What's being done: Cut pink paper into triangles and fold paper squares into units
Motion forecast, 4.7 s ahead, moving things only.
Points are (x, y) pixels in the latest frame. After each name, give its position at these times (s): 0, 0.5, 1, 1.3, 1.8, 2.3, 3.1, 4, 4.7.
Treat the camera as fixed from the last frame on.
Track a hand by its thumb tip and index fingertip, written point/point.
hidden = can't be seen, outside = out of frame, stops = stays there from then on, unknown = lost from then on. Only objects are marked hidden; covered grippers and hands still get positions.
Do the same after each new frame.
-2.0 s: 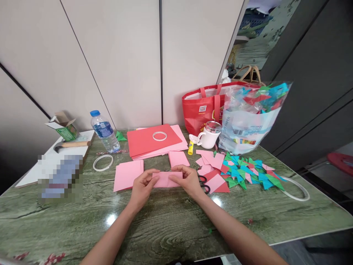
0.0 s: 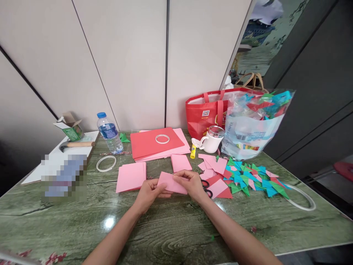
pink paper square: (172, 183) (172, 187) (171, 179) (171, 178) (171, 178) (166, 175) (166, 179) (168, 176) (166, 179)
left hand: (169, 185)/(171, 185) (168, 188)/(166, 166) (164, 184)/(168, 176) (165, 184)/(168, 176) (167, 187)/(168, 176) (164, 184)/(164, 172) (164, 185)/(166, 174) (162, 177)/(162, 167) (161, 179)/(158, 162)
right hand: (174, 177)/(174, 177) (173, 181)/(172, 181) (171, 183)/(178, 161) (169, 188)/(172, 169) (172, 189)/(169, 178) (178, 179)/(178, 170) (169, 186)/(170, 173) (174, 178)/(168, 173) (174, 175)/(170, 168)

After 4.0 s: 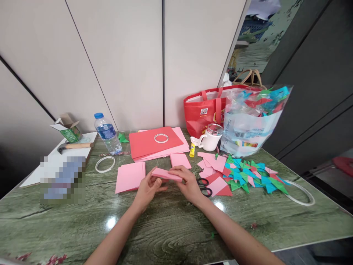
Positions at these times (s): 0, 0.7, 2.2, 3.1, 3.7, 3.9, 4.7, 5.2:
left hand: (161, 176)/(161, 167) (160, 179)/(157, 162) (164, 184)/(163, 181) (165, 182)/(164, 176) (165, 182)/(166, 179) (165, 182)/(166, 178) (166, 183)/(166, 179) (167, 184)/(168, 181)
right hand: (173, 178)/(167, 173) (173, 174)/(169, 168) (174, 177)/(171, 168) (166, 191)/(167, 185) (166, 190)/(168, 184) stops

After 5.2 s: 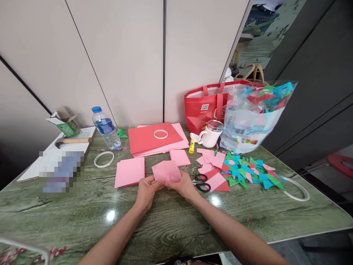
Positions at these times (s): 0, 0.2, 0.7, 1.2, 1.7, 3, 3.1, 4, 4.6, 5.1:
pink paper square: (166, 172) (165, 172) (165, 171) (162, 174) (164, 168) (166, 165) stops
left hand: (166, 179)/(167, 176) (164, 177)/(164, 175) (162, 175)/(163, 175) (154, 169)/(148, 158) (160, 173)/(161, 166) (161, 175)/(163, 168) (163, 177)/(163, 169) (165, 179)/(164, 169) (166, 181)/(164, 169) (166, 181)/(166, 172)
right hand: (165, 183)/(167, 179) (166, 185)/(166, 173) (167, 189)/(165, 172) (172, 176)/(171, 179) (172, 172)/(168, 169) (171, 172)/(173, 173) (171, 173)/(173, 173) (168, 178)/(167, 172) stops

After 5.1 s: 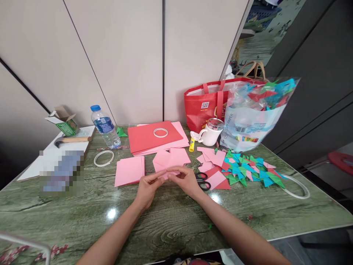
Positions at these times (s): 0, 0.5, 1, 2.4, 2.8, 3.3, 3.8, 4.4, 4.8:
pink paper square: (165, 164) (166, 164) (167, 164) (163, 171) (163, 171) (164, 169) stops
left hand: (166, 180)/(166, 171) (165, 178)/(164, 170) (165, 178)/(165, 170) (157, 172)/(158, 162) (157, 173)/(157, 161) (160, 175)/(160, 162) (165, 179)/(163, 164) stops
right hand: (169, 176)/(166, 171) (170, 177)/(171, 167) (169, 178)/(178, 155) (173, 175)/(166, 172) (168, 184)/(165, 180) (166, 184)/(168, 181) (167, 175)/(171, 173) stops

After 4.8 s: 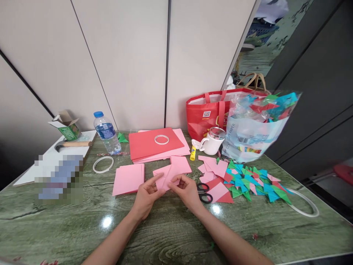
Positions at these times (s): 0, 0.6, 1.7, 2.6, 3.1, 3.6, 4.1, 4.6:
left hand: (167, 190)/(164, 173) (166, 190)/(165, 178) (163, 186)/(164, 177) (162, 185)/(162, 174) (159, 183)/(160, 175) (159, 182)/(160, 175) (160, 183)/(161, 175) (166, 188)/(163, 173)

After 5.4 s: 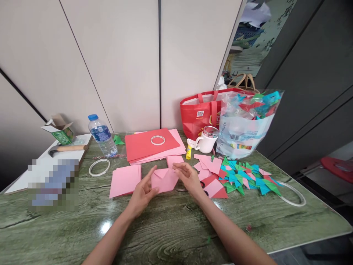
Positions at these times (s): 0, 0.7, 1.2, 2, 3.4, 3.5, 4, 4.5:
pink paper square: (164, 180) (163, 190) (165, 199) (162, 203) (160, 180) stops
left hand: (161, 188)/(157, 167) (159, 182)/(163, 183) (161, 186)/(164, 185) (156, 185)/(159, 188) (159, 185)/(160, 175) stops
right hand: (175, 172)/(176, 168) (168, 184)/(168, 178) (164, 188)/(165, 186) (166, 185)/(166, 188) (164, 191)/(164, 189) (164, 189)/(165, 188) stops

